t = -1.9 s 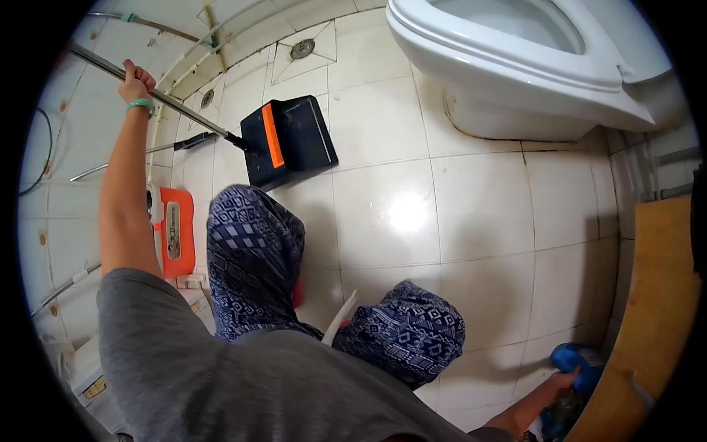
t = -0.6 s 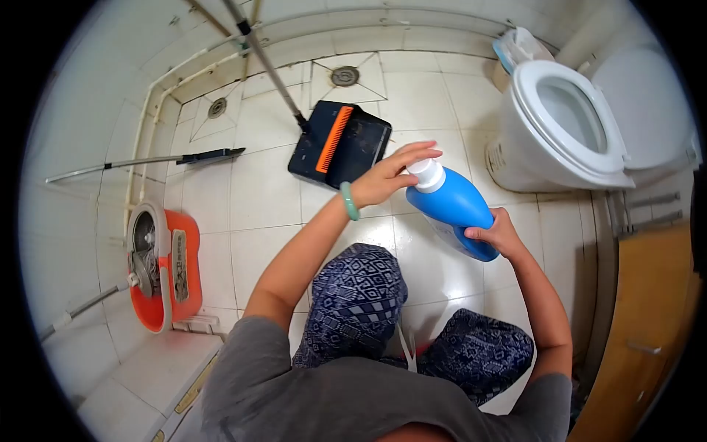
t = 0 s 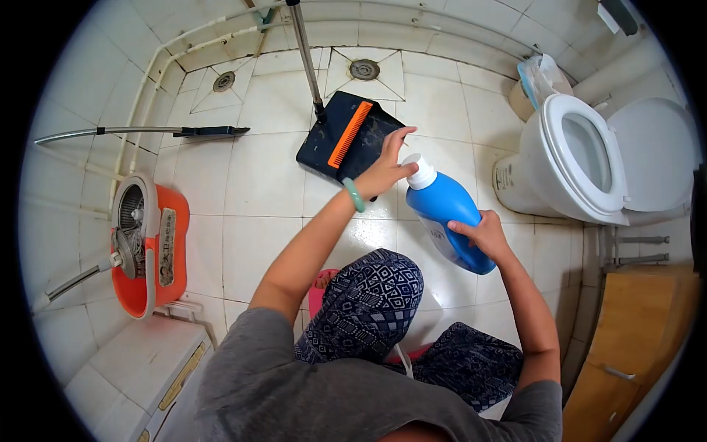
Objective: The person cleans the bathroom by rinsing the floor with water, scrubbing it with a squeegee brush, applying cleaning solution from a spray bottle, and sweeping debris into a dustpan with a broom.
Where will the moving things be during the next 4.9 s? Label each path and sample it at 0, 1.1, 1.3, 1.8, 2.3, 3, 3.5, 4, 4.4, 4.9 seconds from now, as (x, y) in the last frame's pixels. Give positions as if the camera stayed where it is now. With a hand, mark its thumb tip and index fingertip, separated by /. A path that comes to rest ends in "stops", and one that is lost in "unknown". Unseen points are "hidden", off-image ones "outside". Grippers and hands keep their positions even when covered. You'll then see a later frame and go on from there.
blue detergent bottle: (450, 219) (429, 189) (438, 197) (464, 221) (466, 230) (467, 231) (489, 238) (558, 315) (553, 366) (560, 372)
white bottle cap: (419, 170) (399, 144) (400, 144) (398, 179) (404, 197) (406, 199) (410, 187) (371, 181) (356, 171) (380, 177)
left hand: (412, 169)/(412, 141) (396, 153)/(408, 140) (396, 141)/(396, 138) (395, 200)/(411, 169) (402, 214)/(418, 186) (403, 217)/(418, 189) (410, 212)/(417, 176) (378, 196)/(373, 171) (364, 185)/(357, 162) (384, 194)/(378, 166)
right hand: (452, 227)/(465, 230) (439, 198)/(455, 204) (448, 207)/(462, 213) (468, 236)/(485, 237) (468, 247)/(485, 241) (466, 249)/(488, 246) (482, 259)/(493, 259) (536, 322)/(537, 324) (546, 364)/(543, 366) (527, 313)/(531, 307)

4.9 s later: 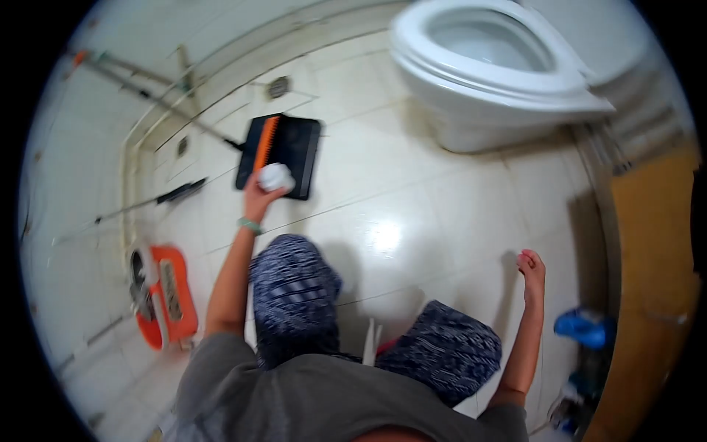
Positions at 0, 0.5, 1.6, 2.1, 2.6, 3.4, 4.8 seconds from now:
white bottle cap: (275, 178) (283, 162) (244, 143) (238, 159) (266, 122) (231, 120) (279, 118)
left hand: (283, 190)/(271, 169) (295, 175)/(282, 155) (202, 229)/(206, 211) (207, 223)/(209, 205) (206, 222)/(210, 205) (211, 231)/(214, 210) (208, 234)/(212, 213)
right hand: (519, 264)/(524, 254) (283, 178)/(289, 151) (254, 147)/(239, 136) (247, 153)/(232, 151) (270, 132)/(267, 113) (241, 112)/(224, 113) (290, 122)/(272, 114)

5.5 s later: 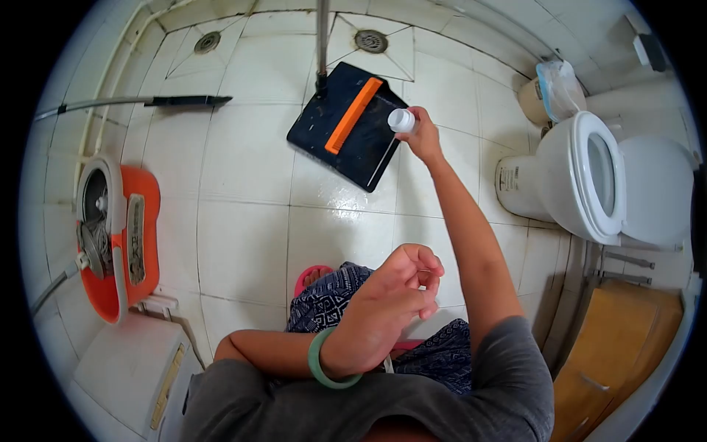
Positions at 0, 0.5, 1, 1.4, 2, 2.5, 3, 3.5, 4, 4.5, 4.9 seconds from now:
blue detergent bottle: hidden (530, 371) (530, 371) (530, 371) (531, 371) (512, 370) stops
white bottle cap: (401, 120) (646, 296) (529, 399) (536, 395) (530, 369) (536, 398) (540, 389) (537, 386) (537, 385) (535, 386) (539, 391)
left hand: (431, 301)/(440, 269) (469, 277)/(471, 248) (513, 280)/(514, 273) (478, 238)/(472, 221) (489, 255)/(487, 239) (498, 261)/(501, 250) (498, 271)/(500, 255) (500, 273)/(498, 257) (502, 275)/(500, 259) (501, 275)/(499, 260) (478, 246)/(477, 230)
right hand: (398, 136)/(408, 112) (537, 211)/(522, 195) (529, 401)/(529, 401) (538, 398)/(537, 398) (527, 375)/(527, 371) (536, 399)/(541, 401) (534, 395)/(546, 388) (543, 381)/(544, 389) (537, 384)/(541, 385) (537, 383)/(534, 394) (512, 377)/(507, 382)

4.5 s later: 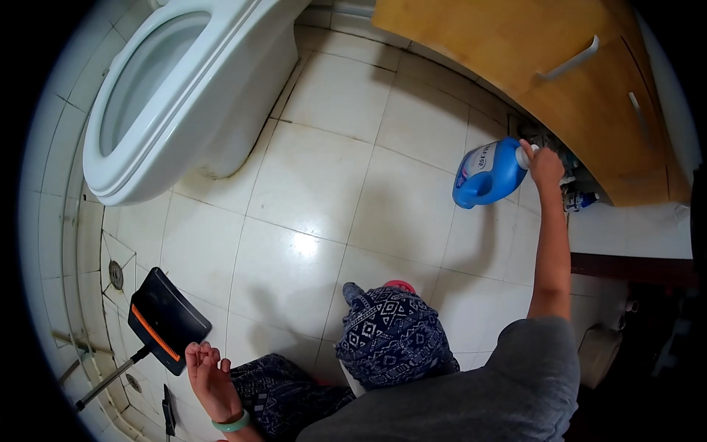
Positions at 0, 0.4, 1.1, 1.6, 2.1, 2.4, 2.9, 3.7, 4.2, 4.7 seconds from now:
blue detergent bottle: (488, 172) (497, 173) (518, 146) (513, 142) stops
white bottle cap: (527, 156) (543, 158) hidden hidden hidden hidden hidden (547, 130) stops
white spray bottle: (556, 184) (556, 184) (556, 184) (553, 186) (549, 203) (505, 232) (471, 247) (373, 216) (333, 180) (337, 154)
left hand: (205, 359)/(197, 345) (197, 345)/(190, 329) (275, 227)/(269, 215) (225, 207)/(222, 203) (238, 249)/(237, 237) (303, 264)/(302, 252) (285, 294)/(282, 281) (241, 364)/(230, 352) (224, 382)/(215, 370) (225, 386)/(217, 374)
right hand: (523, 152)/(541, 158) (495, 186)/(505, 183) (526, 152)/(535, 151) (562, 191)/(568, 179) (563, 204)/(565, 201) (528, 228)/(531, 220) (479, 252)/(487, 243) (374, 186)/(369, 181) (300, 143)/(311, 145) (310, 108)/(318, 110)

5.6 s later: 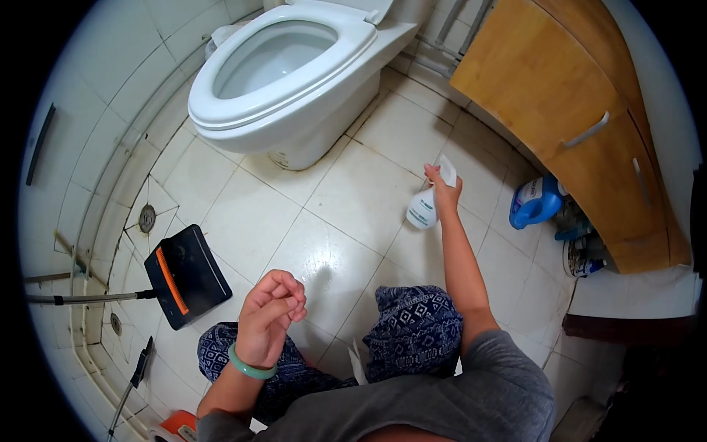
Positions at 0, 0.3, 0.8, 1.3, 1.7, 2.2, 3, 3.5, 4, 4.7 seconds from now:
white spray bottle: (428, 202) (448, 230) (442, 249) (452, 204) (448, 205) (424, 186) (412, 177) (432, 178) (426, 185) (454, 192)
right hand: (429, 166)/(431, 172) (454, 195)/(455, 204) (443, 214)/(446, 222) (458, 167)/(460, 178) (449, 170)/(453, 181) (416, 150)/(424, 159) (410, 140)/(416, 149) (439, 141)/(440, 153) (427, 145)/(430, 153) (465, 161)/(464, 173)

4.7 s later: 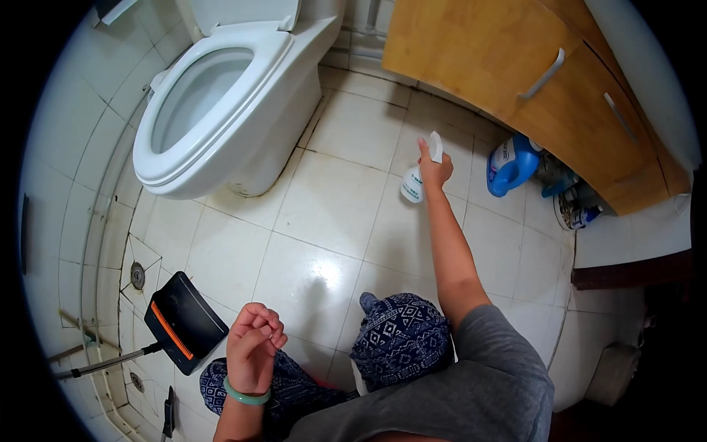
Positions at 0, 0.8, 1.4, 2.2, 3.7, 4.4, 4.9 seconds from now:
white spray bottle: (416, 179) (453, 192) (389, 164) (362, 158) (227, 255) (179, 256) (249, 242)
left hand: (268, 329)/(266, 316) (269, 332)/(266, 318) (255, 337)/(252, 323) (247, 363)/(241, 348) (240, 387)/(230, 367) (185, 387)/(177, 369) (209, 409)/(200, 392)
right hand: (420, 143)/(423, 156) (474, 156)/(470, 166) (376, 124)/(388, 135) (339, 120)/(354, 125) (191, 255)/(206, 243) (145, 244)/(162, 238) (215, 228)/(233, 220)

